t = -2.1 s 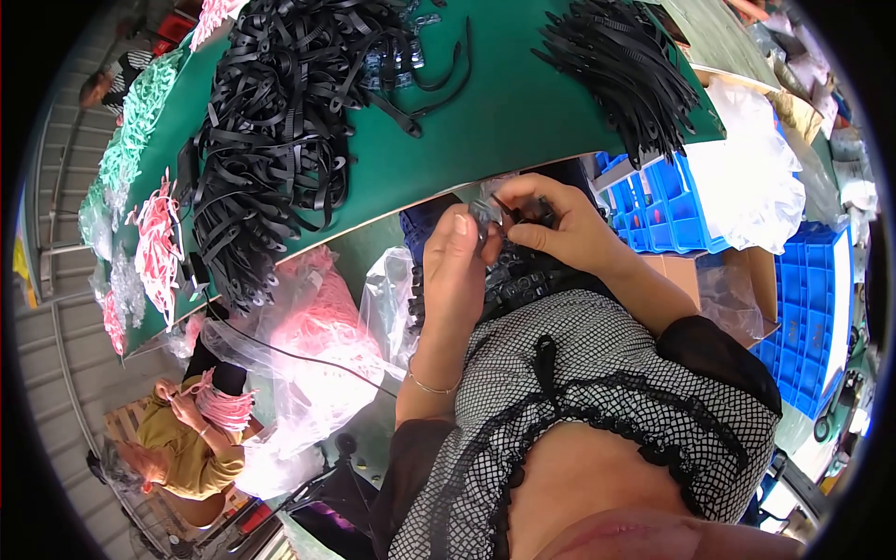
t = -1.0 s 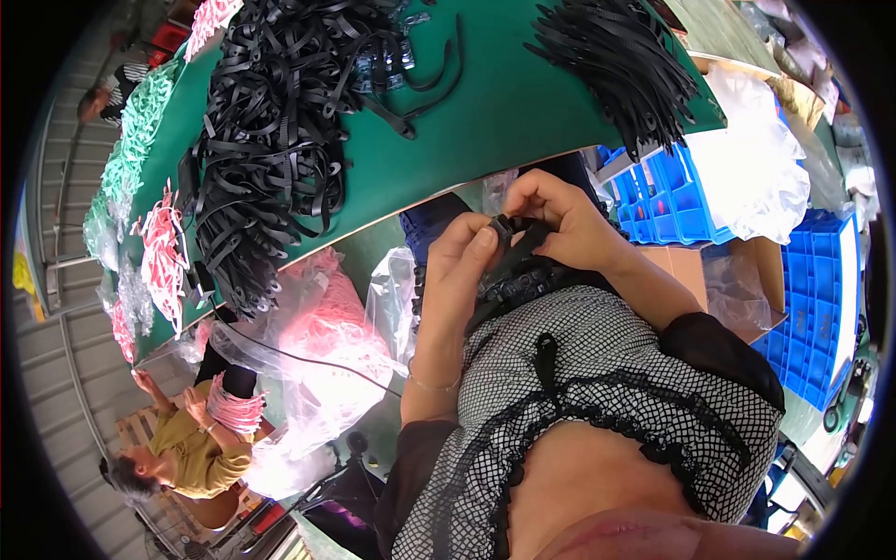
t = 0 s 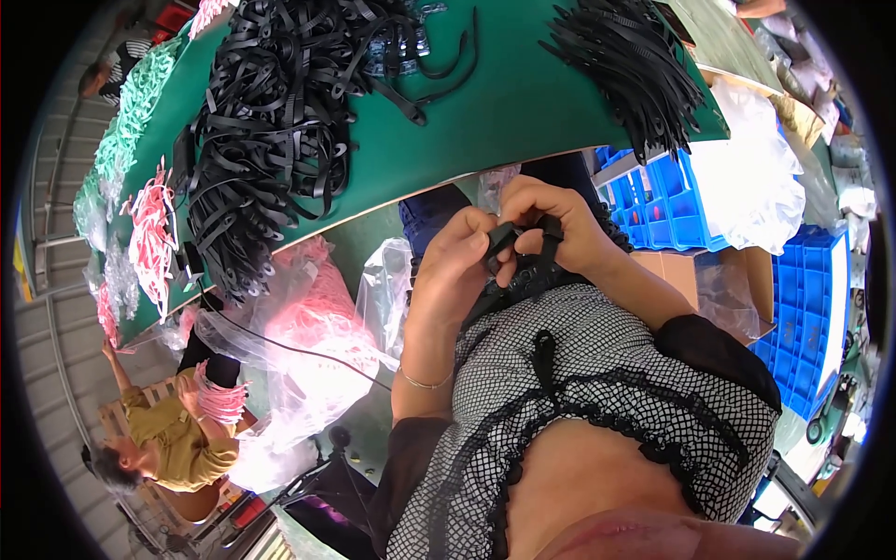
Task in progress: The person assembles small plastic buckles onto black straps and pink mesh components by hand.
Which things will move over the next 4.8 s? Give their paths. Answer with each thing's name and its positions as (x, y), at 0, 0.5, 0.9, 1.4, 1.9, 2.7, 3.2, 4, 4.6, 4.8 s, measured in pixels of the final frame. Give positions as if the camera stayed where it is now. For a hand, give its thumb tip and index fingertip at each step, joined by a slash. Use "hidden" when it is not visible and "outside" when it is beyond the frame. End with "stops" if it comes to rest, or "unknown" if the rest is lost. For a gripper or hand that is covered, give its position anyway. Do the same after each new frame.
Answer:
black rubber strap: (547, 228) (551, 235) (553, 231) (555, 210) (568, 226) (578, 221) (563, 243) hidden hidden hidden
black rubber strap: hidden hidden hidden hidden hidden hidden hidden hidden (725, 46) (681, 69)
small clear plastic buckle: (498, 238) (505, 238) (514, 227) (512, 250) (509, 274) (526, 241) hidden hidden hidden hidden
left hand: (483, 232)/(492, 233) (493, 240)/(493, 245) (512, 230)/(501, 225) (527, 254)/(514, 255) (491, 273)/(509, 284) (501, 256)/(513, 250) (439, 329)/(439, 310) (455, 85)/(454, 75) (439, 28)/(430, 18) (444, 22)/(434, 15)
right hand: (514, 247)/(507, 224) (512, 251)/(507, 225) (519, 233)/(517, 211) (521, 237)/(535, 248) (538, 252)/(549, 269) (548, 245)/(544, 220) (581, 237)/(568, 230) (635, 16)/(634, 7) (731, 38)/(721, 34) (691, 76)/(676, 67)

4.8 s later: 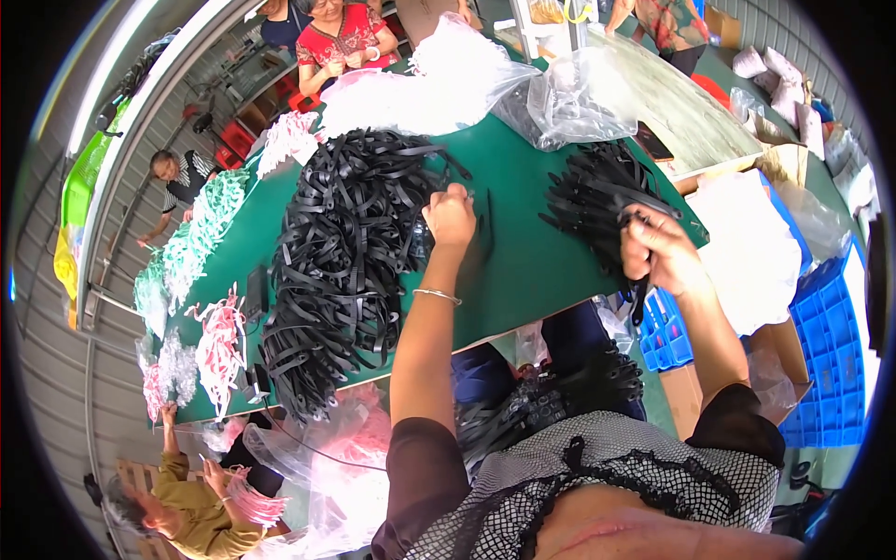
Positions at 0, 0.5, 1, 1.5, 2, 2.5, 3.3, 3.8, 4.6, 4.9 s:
black rubber strap: (630, 217) (568, 315) (557, 365) (554, 371) (549, 366) (567, 357) (544, 357) (557, 368) (577, 374) (574, 368)
small clear plastic buckle: hidden (515, 307) (498, 346) (510, 349) (511, 349) (522, 357) (522, 370) hidden hidden (526, 379)
left hand: (468, 203)/(459, 197) (496, 301)/(511, 306) (479, 337)/(507, 334) (486, 345)/(513, 345) (493, 343)/(516, 350) (516, 362)/(513, 356) (513, 367)/(519, 371) (520, 372)/(521, 373) (526, 390)/(528, 397) (513, 376)/(524, 383)
right hand: (638, 220)/(627, 217) (554, 307)/(551, 294) (539, 351)/(542, 340) (535, 358)/(539, 346) (535, 352)/(535, 342) (542, 343)/(542, 355) (532, 373)/(528, 361) (529, 390)/(524, 366) (533, 378)/(541, 393) (535, 363)/(535, 379)

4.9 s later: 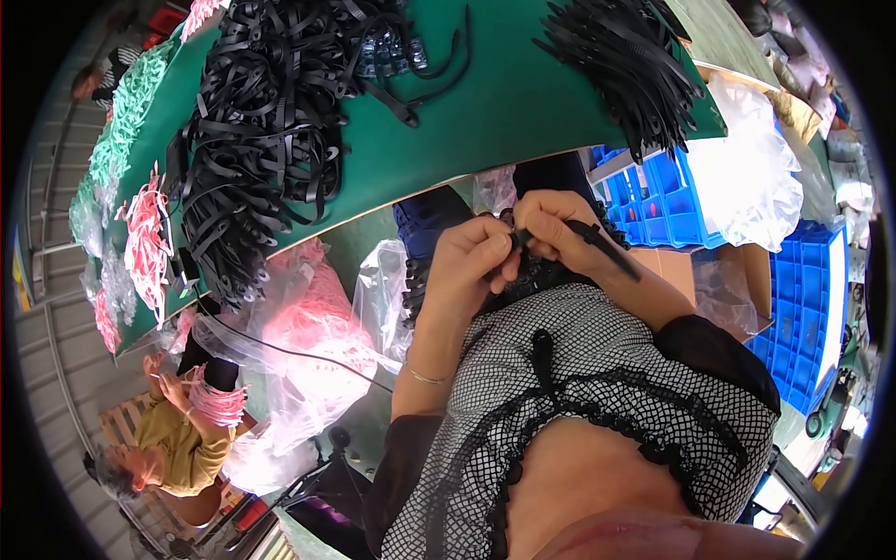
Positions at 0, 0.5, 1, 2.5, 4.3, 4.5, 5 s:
black rubber strap: (582, 232) (570, 216) (536, 183) (535, 208) (534, 225) (508, 239) (540, 227)
small clear plastic buckle: hidden (455, 213) (488, 213) (489, 216) hidden hidden (511, 240)
left hand: (498, 233)/(511, 244) (460, 218)/(458, 201) (513, 222)/(506, 212) (500, 225)/(504, 234) (504, 236)/(488, 220) (510, 252)/(503, 250) (501, 242)/(513, 259)
right hand: (533, 219)/(528, 240) (525, 204)/(516, 206) (507, 150)/(506, 139) (514, 213)/(513, 212) (514, 222)/(520, 216) (510, 236)/(519, 244) (519, 242)/(521, 242)

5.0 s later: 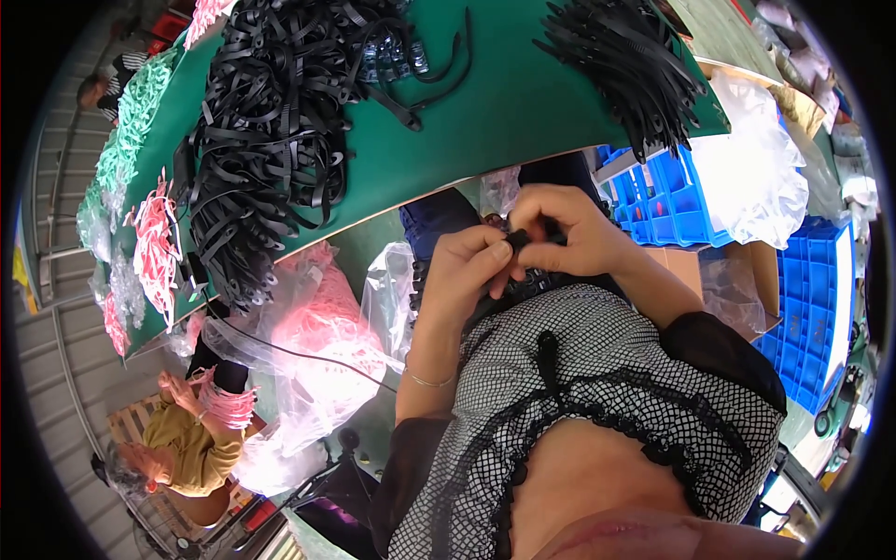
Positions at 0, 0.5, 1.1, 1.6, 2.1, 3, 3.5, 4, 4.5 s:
black rubber strap: (540, 228) (528, 227) (538, 258) hidden hidden hidden hidden hidden hidden
black rubber strap: hidden hidden hidden hidden (620, 3) (663, 78) (527, 151) (514, 180) (511, 182)
small clear plastic buckle: hidden hidden hidden hidden hidden (423, 37) (495, 171) (489, 196) (500, 203)
left hand: (502, 244)/(514, 260) (492, 247)/(513, 246) (453, 334)/(457, 322) (453, 318)/(448, 305) (433, 85)/(427, 79) (418, 48)/(419, 46) (492, 171)/(489, 156) (463, 183)/(496, 192) (482, 196)/(493, 196)
right hand: (519, 244)/(523, 243) (522, 247)/(510, 225) (567, 283)/(559, 262) (606, 29)/(613, 19) (623, 5)/outside (652, 34)/(626, 39) (524, 162)/(519, 167) (517, 194)/(508, 196) (512, 199)/(507, 199)

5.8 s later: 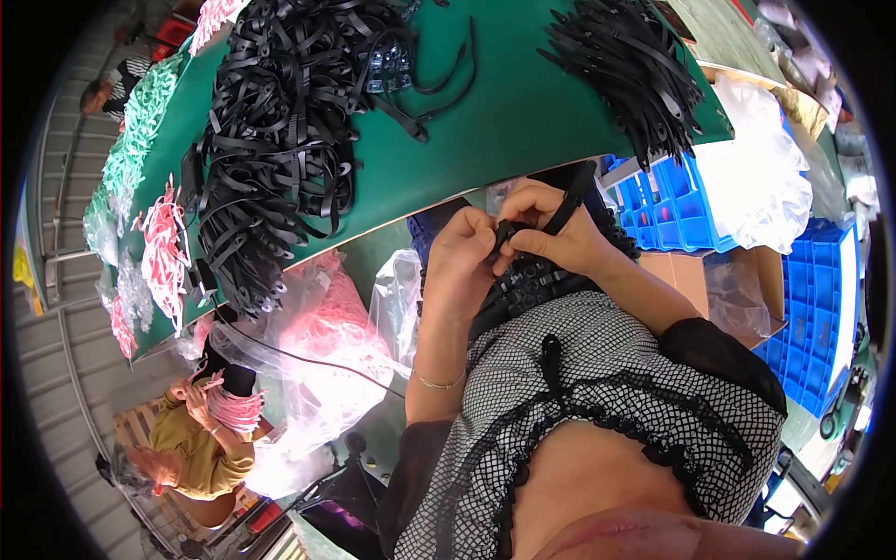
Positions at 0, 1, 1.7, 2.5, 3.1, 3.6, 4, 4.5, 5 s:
black rubber strap: (557, 220) (556, 224) (540, 228) (568, 231) (549, 217) (514, 217) (509, 213) (496, 216) (495, 227)
small clear plastic buckle: (503, 231) (503, 238) (510, 245) (517, 253) (501, 237) hidden hidden hidden hidden
small clear plastic buckle: hidden hidden hidden hidden hidden (449, 225) (459, 206) (473, 221) (472, 230)
left hand: (484, 229)/(487, 234) (485, 233)/(488, 238) (507, 248)/(490, 234) (503, 255)/(510, 261) (483, 235)/(507, 244) (418, 222)/(444, 210) (484, 213)/(483, 207) (458, 222)/(479, 247) (453, 231)/(478, 254)
right hand: (512, 240)/(507, 223) (517, 243)/(509, 226) (516, 233)/(523, 239) (522, 262)/(519, 250) (512, 243)/(503, 217) (499, 225)/(490, 207) (496, 217)/(492, 199) (508, 204)/(498, 212) (505, 214)/(498, 227)

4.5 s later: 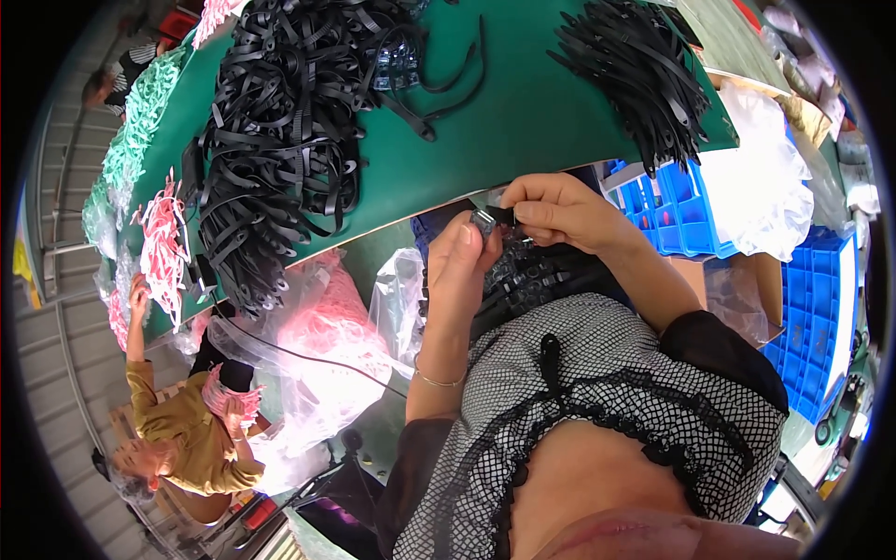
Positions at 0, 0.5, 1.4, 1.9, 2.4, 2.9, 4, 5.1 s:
black rubber strap: (504, 217) (503, 228) (501, 235) (508, 225) (516, 231) (507, 233) (516, 239) (515, 264)
small clear plastic buckle: (482, 221) (480, 231) (480, 241) (484, 229) (494, 237) (489, 242) hidden hidden
left hand: (467, 222)/(486, 247) (461, 231)/(485, 255) (453, 240)/(482, 265) (489, 234)/(489, 231) (483, 236)/(487, 222) (474, 238)/(479, 245) (496, 241)/(491, 234) (486, 267)/(511, 262)
right hand: (516, 205)/(506, 213) (513, 215)/(505, 228) (507, 223)/(502, 235) (505, 232)/(509, 216) (506, 243)/(503, 227) (503, 243)/(496, 228) (511, 261)/(503, 238) (530, 255)/(544, 280)

